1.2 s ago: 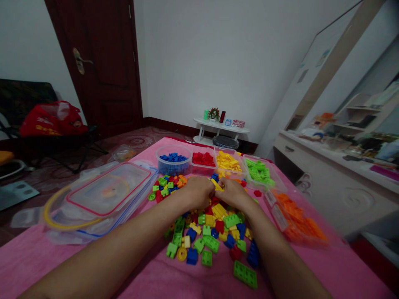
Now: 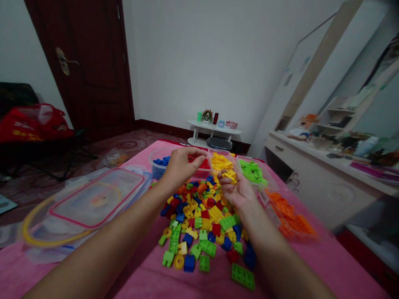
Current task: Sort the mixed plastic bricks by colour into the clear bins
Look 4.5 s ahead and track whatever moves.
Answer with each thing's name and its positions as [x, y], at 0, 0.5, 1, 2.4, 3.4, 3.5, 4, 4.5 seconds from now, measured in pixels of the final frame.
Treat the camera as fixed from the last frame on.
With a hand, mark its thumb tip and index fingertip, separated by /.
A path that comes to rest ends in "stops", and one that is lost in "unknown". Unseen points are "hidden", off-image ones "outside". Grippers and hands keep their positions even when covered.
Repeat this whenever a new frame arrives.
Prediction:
handful of orange bricks: hidden hidden [201, 192] [213, 187] hidden hidden hidden hidden
long orange brick: hidden hidden hidden [199, 183] [216, 177] [219, 179] [260, 174] hidden
left hand: [204, 157]/[208, 156] [197, 162]/[200, 162] [181, 194]/[186, 186] [203, 193]/[202, 185] [223, 184]/[221, 183] [228, 184]/[224, 187] [228, 186]/[225, 192] [211, 190]/[213, 185]
right hand: [229, 167]/[227, 170] [225, 152]/[227, 153] [205, 196]/[203, 191] [207, 190]/[210, 188] unknown

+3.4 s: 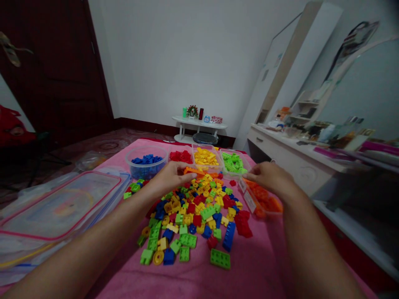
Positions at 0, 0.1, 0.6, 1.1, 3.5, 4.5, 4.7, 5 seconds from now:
long orange brick: [193, 171] [196, 172] [235, 164] hidden hidden hidden hidden hidden
handful of small orange bricks: hidden hidden hidden hidden [171, 174] [207, 182] [248, 166] hidden
left hand: [200, 177]/[199, 176] [203, 176]/[201, 180] [204, 178]/[203, 185] [191, 184]/[194, 179] [177, 161]/[180, 163] [214, 191]/[216, 166] [199, 174]/[201, 162] [186, 173]/[190, 170]

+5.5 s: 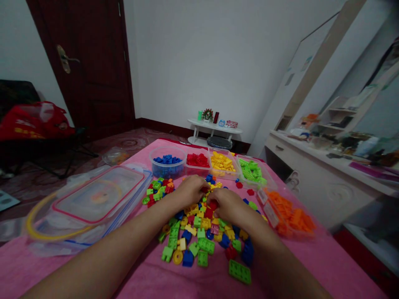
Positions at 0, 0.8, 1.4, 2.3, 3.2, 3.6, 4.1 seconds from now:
handful of red bricks: hidden [223, 197] [224, 197] [208, 186] [216, 179] hidden hidden
small green brick: hidden hidden hidden [213, 183] [234, 173] [244, 169] [235, 201]
left hand: [205, 196]/[210, 194] [208, 213]/[211, 212] unknown
right hand: [218, 210]/[208, 204] [223, 201]/[219, 197] [227, 201]/[222, 198] [215, 188]/[214, 185] [238, 169]/[238, 172] [246, 168]/[249, 168] [230, 222]/[222, 209]

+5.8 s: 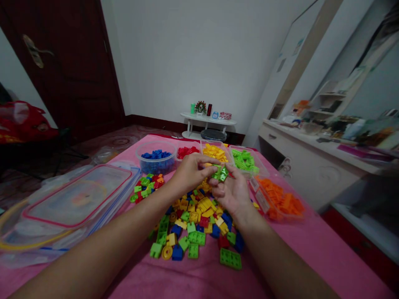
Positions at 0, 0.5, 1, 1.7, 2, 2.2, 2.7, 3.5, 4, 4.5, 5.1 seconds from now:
handful of green bricks: [221, 174] [235, 168] hidden hidden hidden hidden hidden hidden hidden hidden hidden
flat green eight-stud brick: [231, 259] [231, 259] [231, 259] [236, 261] [220, 177] [210, 162] [208, 162] hidden hidden hidden hidden
handful of green bricks: hidden hidden hidden hidden hidden hidden [232, 188] [232, 181] [219, 199] [226, 185] [223, 185]
left hand: [217, 168]/[221, 164] [215, 171]/[219, 166] [217, 184]/[224, 181] [230, 258]/[229, 258] [219, 184]/[219, 180] [213, 165]/[209, 164] [210, 160]/[206, 162] [202, 179]/[202, 179] [193, 191]/[197, 189] [192, 191]/[198, 189] [190, 189]/[196, 188]
right hand: [224, 166]/[219, 166] [235, 160]/[232, 162] unknown

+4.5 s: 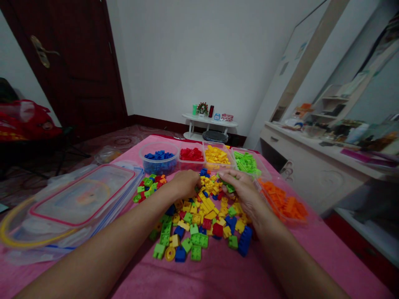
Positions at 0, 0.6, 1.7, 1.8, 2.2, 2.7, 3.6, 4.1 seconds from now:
handful of green bricks: [229, 188] [226, 187] [245, 172] [258, 156] hidden hidden hidden hidden
left hand: [194, 193]/[200, 190] [193, 191]/[198, 190] [211, 162]/[214, 161] [207, 158]/[210, 158] [205, 169]/[209, 166] [205, 177]/[208, 174] [210, 185]/[207, 190] [210, 159]/[217, 169]
right hand: [219, 173]/[218, 176] [219, 174]/[219, 178] [243, 161]/[243, 161] [259, 151]/[258, 150] [247, 149]/[248, 151] [231, 179]/[232, 180] [232, 183]/[229, 181] [222, 165]/[218, 164]

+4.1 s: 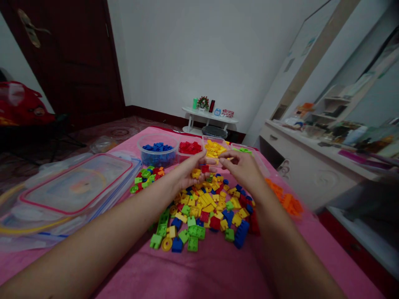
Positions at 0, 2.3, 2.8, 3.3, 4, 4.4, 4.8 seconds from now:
left hand: [210, 153]/[217, 163] [202, 143]/[204, 142] [195, 137]/[197, 137] [198, 153]/[202, 155] [201, 190]/[210, 184] [199, 186]/[211, 183] [200, 185]/[206, 182]

